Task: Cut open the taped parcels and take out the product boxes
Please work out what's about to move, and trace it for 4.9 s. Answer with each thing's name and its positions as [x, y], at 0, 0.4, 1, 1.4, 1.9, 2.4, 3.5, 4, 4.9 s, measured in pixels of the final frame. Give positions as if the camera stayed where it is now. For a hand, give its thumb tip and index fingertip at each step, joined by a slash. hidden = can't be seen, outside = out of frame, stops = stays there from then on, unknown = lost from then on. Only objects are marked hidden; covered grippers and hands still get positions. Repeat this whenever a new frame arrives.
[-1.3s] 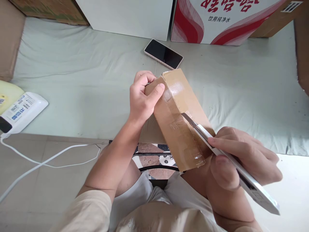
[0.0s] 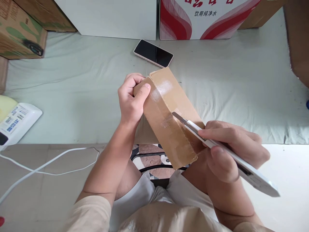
small brown cardboard parcel: [169, 117] [169, 118] [168, 118] [149, 104] [155, 122] [161, 122] [156, 123] stops
white utility knife: [229, 156] [216, 124] [209, 108] [207, 102] [204, 101] stops
pink product box: hidden hidden [171, 120] [161, 108] [165, 126] [170, 122] hidden [173, 118] [151, 114]

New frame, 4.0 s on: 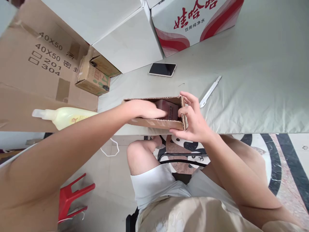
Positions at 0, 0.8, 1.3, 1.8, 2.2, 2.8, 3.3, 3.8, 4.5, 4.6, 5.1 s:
small brown cardboard parcel: [157, 114] [157, 114] [169, 108] [129, 95] [129, 95] [129, 95] [129, 95] [129, 95] [129, 95] [129, 95] [131, 88]
pink product box: [168, 110] [153, 109] [142, 124] [127, 147] [171, 150] [190, 52] [267, 43] [265, 5] outside stops
left hand: [159, 117]/[150, 121] [158, 115]/[144, 114] unknown
right hand: [168, 131]/[176, 117] [164, 137]/[170, 117] [166, 126]/[170, 112] [144, 123]/[139, 102] [195, 174]/[174, 124] [192, 60]/[199, 49] [268, 50]/[281, 46] outside/[275, 16] [152, 101]/[143, 88] [150, 109]/[137, 101] [162, 90]/[161, 93]

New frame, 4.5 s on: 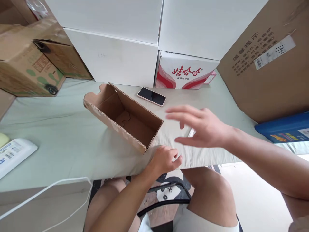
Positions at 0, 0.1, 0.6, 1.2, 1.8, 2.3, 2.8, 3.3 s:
small brown cardboard parcel: [125, 117] [125, 117] [146, 115] [236, 96] [215, 76] [206, 76] hidden hidden
larger cardboard parcel with green print: [28, 68] [28, 68] [28, 68] [28, 68] [28, 68] [28, 68] [13, 72] [29, 74]
left hand: [178, 157]/[172, 161] [180, 157]/[173, 163] [180, 157]/[172, 161] [180, 158]/[173, 162] [178, 159]/[173, 162] [167, 146]/[163, 155] [122, 138]/[125, 145] [64, 133]/[79, 142]
right hand: [173, 135]/[165, 119] [164, 144]/[151, 131] [188, 126]/[183, 128] [249, 111]/[253, 110] [219, 83]/[220, 75] [178, 90]/[176, 77] [12, 88]/outside [33, 91]/[23, 78]

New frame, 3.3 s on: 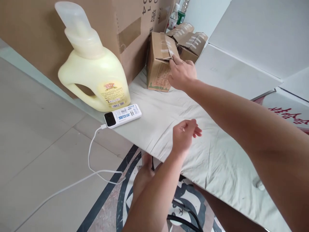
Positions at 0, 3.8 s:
larger cardboard parcel with green print: [163, 61] [271, 186]
left hand: [198, 118]/[198, 129] [283, 186]/[271, 162]
right hand: [169, 75]/[167, 64] outside

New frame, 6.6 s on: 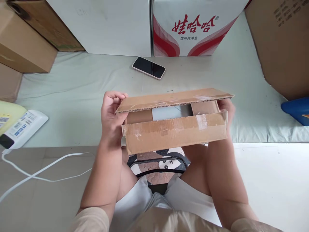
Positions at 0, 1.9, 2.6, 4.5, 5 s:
larger cardboard parcel with green print: [174, 121] [176, 121] [155, 115] [138, 108] [45, 77]
pale blue and white product box: [167, 113] [259, 138] hidden hidden hidden
left hand: [126, 108]/[122, 99] [189, 143]/[205, 133] [180, 124]/[178, 127] unknown

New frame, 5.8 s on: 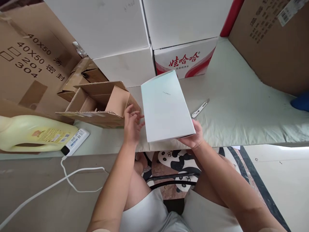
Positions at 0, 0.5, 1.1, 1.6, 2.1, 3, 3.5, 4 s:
pale blue and white product box: [167, 107] [163, 102] [157, 77] [236, 76] [214, 73] [174, 69] stops
left hand: [139, 114]/[134, 106] [147, 119]/[147, 111] [158, 76]/[159, 85] [159, 118]/[166, 120] [162, 116]/[167, 122] [154, 121]/[159, 125] [153, 121]/[158, 124] [142, 122]/[144, 125]
right hand: [190, 119]/[178, 118] [184, 120]/[176, 110] [178, 71]/[177, 77] [259, 77]/[255, 77] unknown

